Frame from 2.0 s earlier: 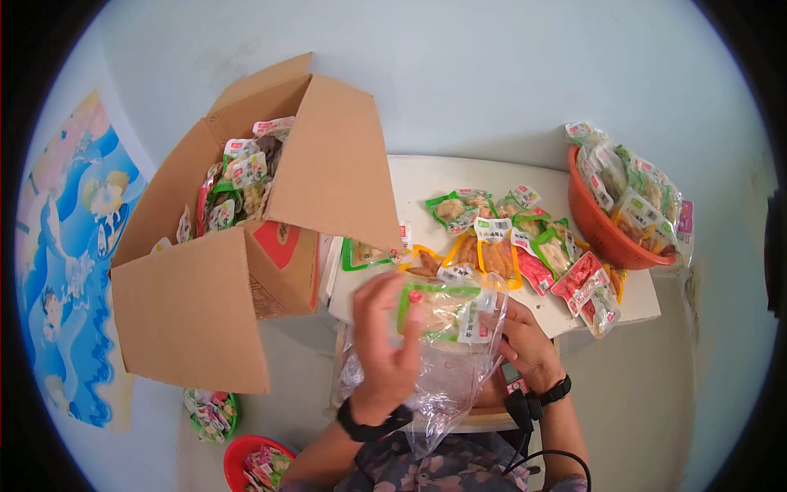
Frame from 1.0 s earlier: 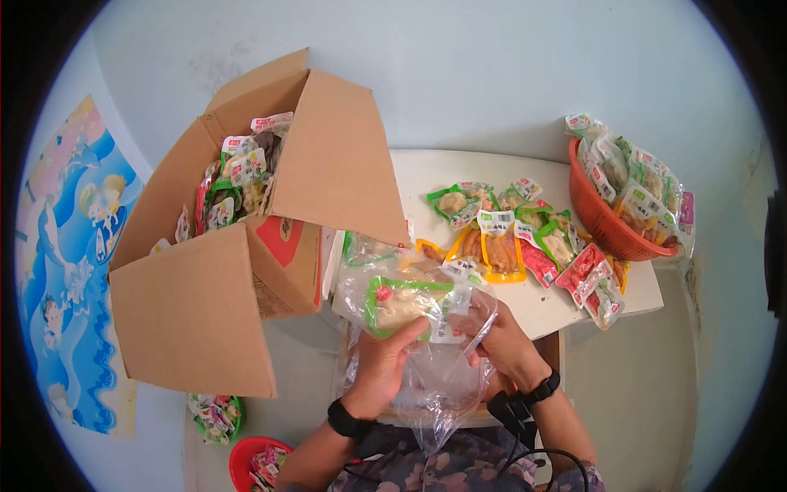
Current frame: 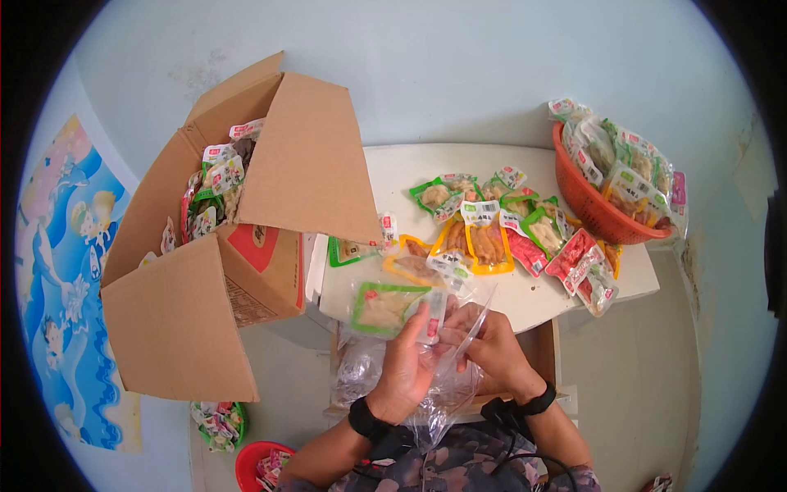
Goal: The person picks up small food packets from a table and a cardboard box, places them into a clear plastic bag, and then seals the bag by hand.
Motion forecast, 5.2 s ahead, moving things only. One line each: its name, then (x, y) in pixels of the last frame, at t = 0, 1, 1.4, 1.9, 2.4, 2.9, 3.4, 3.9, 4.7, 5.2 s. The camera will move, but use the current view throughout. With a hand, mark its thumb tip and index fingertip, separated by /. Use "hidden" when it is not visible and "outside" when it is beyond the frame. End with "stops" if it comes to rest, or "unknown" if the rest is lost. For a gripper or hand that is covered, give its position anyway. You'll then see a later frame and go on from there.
clear plastic bag: (424, 330) (437, 312) (438, 309) (440, 314) (458, 324) (461, 319) (425, 317) (410, 314) (458, 316) (451, 313)
green-edged food packet: (396, 311) (407, 306) (407, 308) (411, 312) (431, 314) (432, 315) (396, 317) (388, 315) (422, 310) (421, 309)
green-edged food packet: (545, 232) (545, 232) (537, 224) (539, 226) (533, 236) (527, 239) (508, 260) (478, 293) (556, 344) (531, 323)
left hand: (432, 309)/(448, 302) (447, 368)/(461, 363) (443, 377)/(453, 366) (447, 374)/(458, 363) (467, 376)/(477, 366) (471, 380)/(478, 369) (471, 346)/(487, 336) (453, 313)/(466, 301) (495, 342)/(491, 306) (487, 329)/(487, 322)
right hand: (443, 333)/(444, 332) (545, 259)/(544, 248) (539, 245)/(546, 221) (545, 240)/(549, 235) (536, 246)/(536, 243) (530, 255)/(535, 248) (542, 236)/(532, 210) (475, 364)/(462, 334) (585, 344)/(583, 340) (559, 326)/(556, 321)

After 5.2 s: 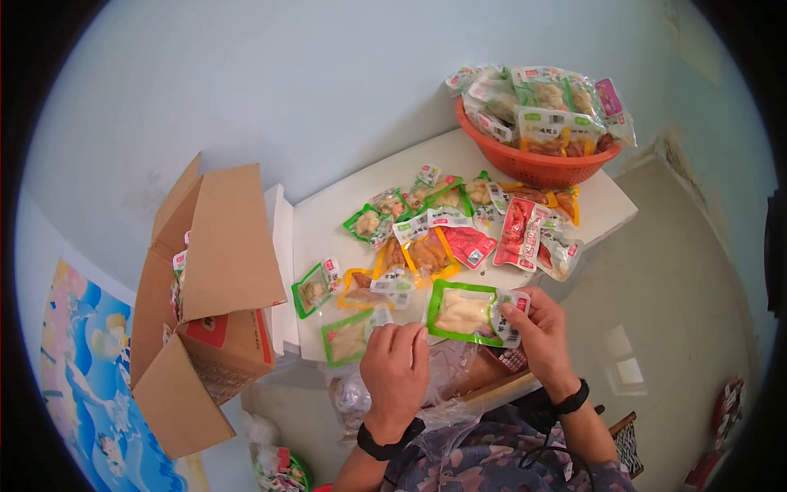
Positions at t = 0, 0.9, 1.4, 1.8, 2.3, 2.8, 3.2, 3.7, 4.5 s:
clear plastic bag: (381, 332) (369, 331) (383, 330) (386, 326) (395, 324) (395, 322) (397, 321) (392, 321) (381, 324)
green-edged food packet: (352, 337) (345, 354) (365, 344) (381, 339) (384, 342) (384, 344) (385, 343) (374, 342) (356, 349)
green-edged food packet: (476, 312) (367, 314) (367, 310) (365, 300) (373, 301) (371, 301) (372, 302) (368, 299) (362, 305)
green-edged food packet: (448, 199) (448, 199) (448, 199) (448, 199) (448, 199) (446, 195) (449, 194) (510, 270) (427, 315)
left hand: (425, 335)/(420, 329) (428, 343)/(425, 323) (372, 341)/(320, 304) (368, 331)/(334, 301) (352, 336)/(323, 310) (352, 337)/(323, 311) (352, 337)/(324, 311) (360, 344)/(330, 319) (431, 332)/(427, 328)
right hand: (506, 307)/(504, 301) (401, 307)/(397, 278) (405, 328)/(393, 267) (409, 332)/(399, 276) (444, 287)/(440, 282) (445, 222)/(442, 207) (464, 197)/(456, 187) (540, 265)/(532, 264) (450, 303)/(445, 314)

